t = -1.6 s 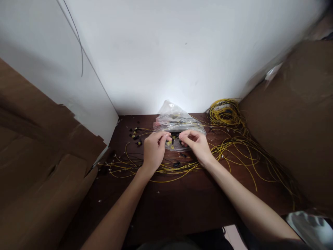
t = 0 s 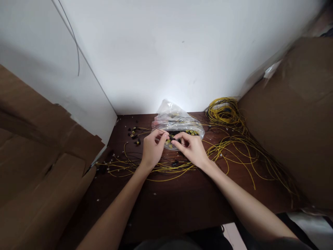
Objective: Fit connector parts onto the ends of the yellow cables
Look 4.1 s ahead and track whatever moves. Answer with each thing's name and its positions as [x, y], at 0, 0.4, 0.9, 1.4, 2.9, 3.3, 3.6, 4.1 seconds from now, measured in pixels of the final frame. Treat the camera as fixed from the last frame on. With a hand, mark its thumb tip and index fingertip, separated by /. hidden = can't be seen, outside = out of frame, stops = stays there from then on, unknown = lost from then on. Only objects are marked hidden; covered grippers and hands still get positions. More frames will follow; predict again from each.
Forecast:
thin black cable: [160, 132] [158, 130] [158, 137] [158, 133] [157, 135] [158, 136] [158, 136] [158, 143]
left hand: [168, 134]/[169, 138] [164, 131]/[165, 135] [172, 137]/[173, 141] [169, 134]/[167, 136] [170, 135]/[170, 141] [173, 139]/[174, 139] [172, 138]/[172, 137] [175, 142]/[173, 139]
right hand: [173, 142]/[173, 141] [176, 139]/[176, 137] [175, 141]/[175, 139] [176, 139]/[176, 139] [176, 141]/[175, 139] [177, 140]/[174, 139] [180, 137]/[178, 140] [177, 140]/[175, 143]

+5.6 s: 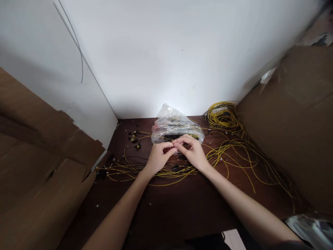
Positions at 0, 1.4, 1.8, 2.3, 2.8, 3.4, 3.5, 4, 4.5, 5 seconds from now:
thin black cable: [172, 144] [183, 141] [188, 136] [185, 135] [194, 130] [215, 141] [215, 143] [214, 145] [210, 146] [202, 147]
small black connector part: hidden [176, 144] [179, 141] [182, 137] [191, 131] [206, 128] [206, 129] [205, 130] [202, 132] [195, 137]
left hand: [177, 149]/[179, 150] [178, 149]/[178, 149] [177, 147]/[178, 149] [170, 139]/[173, 139] [167, 139]/[168, 139] [169, 149]/[171, 151] [169, 150]/[171, 151] [168, 147]/[175, 148] [166, 145]/[176, 145] [168, 142]/[176, 139]
right hand: [175, 144]/[172, 144] [176, 144]/[175, 143] [180, 139]/[179, 138] [185, 134]/[184, 134] [195, 128]/[195, 127] [201, 126]/[205, 124] [201, 127]/[204, 124] [200, 127]/[202, 125] [198, 127]/[199, 125] [191, 130]/[191, 130]

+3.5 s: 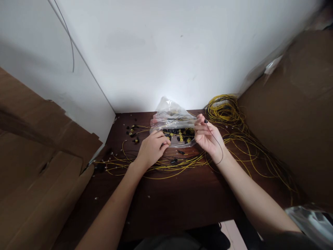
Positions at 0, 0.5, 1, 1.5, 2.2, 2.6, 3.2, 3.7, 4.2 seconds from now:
thin black cable: [214, 136] [213, 138] [210, 139] [201, 140] [185, 141] [184, 141] [192, 127] [190, 128] [190, 122]
small black connector part: [206, 122] [205, 123] [201, 125] [195, 130] [189, 145] [191, 147] [202, 134] [201, 134] [206, 132]
left hand: [167, 144]/[170, 145] [166, 141]/[173, 141] [164, 138]/[174, 138] [166, 135]/[174, 132] [168, 134]/[172, 134] [172, 139]/[174, 137] [172, 138]/[176, 143] [171, 140]/[175, 148] [176, 154]/[177, 157]
right hand: [200, 120]/[204, 116] [199, 120]/[201, 117] [197, 120]/[198, 118] [191, 123]/[190, 124] [179, 135]/[174, 139] [179, 137]/[177, 141] [194, 120]/[193, 122] [191, 123]/[190, 125] [199, 118]/[199, 120]

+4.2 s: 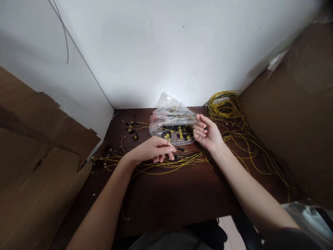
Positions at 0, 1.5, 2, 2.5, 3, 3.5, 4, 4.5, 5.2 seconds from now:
thin black cable: [190, 118] [186, 126] [185, 127] [185, 125] [187, 124] [183, 127] stops
small black connector part: [206, 128] [176, 132] [176, 132] [175, 132] [179, 128] [174, 134] stops
left hand: [176, 151]/[177, 154] [173, 133]/[176, 134] [176, 138]/[176, 138] [176, 137]/[175, 144] [175, 137]/[175, 144] [175, 137]/[174, 146] [174, 138]/[174, 146] [175, 137]/[174, 146] [175, 137]/[176, 144]
right hand: [199, 115]/[199, 117] [180, 133]/[178, 129] [175, 135]/[173, 137] [178, 130]/[177, 134] [180, 127]/[180, 130] [175, 134]/[175, 139] [176, 132]/[175, 133] [177, 131]/[178, 131] [175, 134]/[174, 134]

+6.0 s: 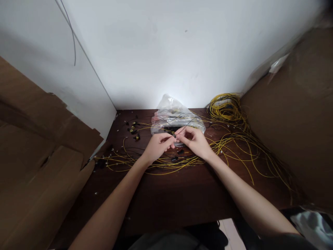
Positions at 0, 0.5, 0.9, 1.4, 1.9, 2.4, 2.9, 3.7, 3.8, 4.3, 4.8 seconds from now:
thin black cable: [185, 128] [186, 126] [185, 128] [189, 125] [190, 127] [190, 129] [192, 126] [194, 126] [194, 126] [193, 130] [195, 131]
small black connector part: [175, 135] [177, 134] [175, 135] [179, 130] [179, 132] [176, 135] [180, 131] [181, 130] [180, 131] [176, 135] [175, 136]
right hand: [176, 136]/[176, 136] [180, 132]/[179, 131] [178, 135]/[177, 138] [181, 131]/[180, 130] [180, 131]/[179, 133] [178, 133]/[177, 137] [182, 129]/[182, 137] [184, 128]/[183, 136] [183, 129]/[182, 136] [179, 133]/[178, 136] [179, 133]/[178, 136]

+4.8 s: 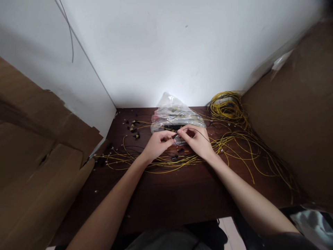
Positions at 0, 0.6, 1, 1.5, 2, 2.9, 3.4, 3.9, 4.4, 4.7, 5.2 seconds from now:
thin black cable: [195, 129] [196, 129] [197, 127] [197, 132] [199, 130] [197, 133] [196, 132] [196, 137] stops
left hand: [177, 141]/[179, 137] [176, 140]/[178, 141] [175, 140]/[177, 142] [175, 141]/[178, 144] [175, 141]/[177, 143] [175, 140]/[177, 142] [176, 139]/[177, 142] [173, 141]/[177, 143] stops

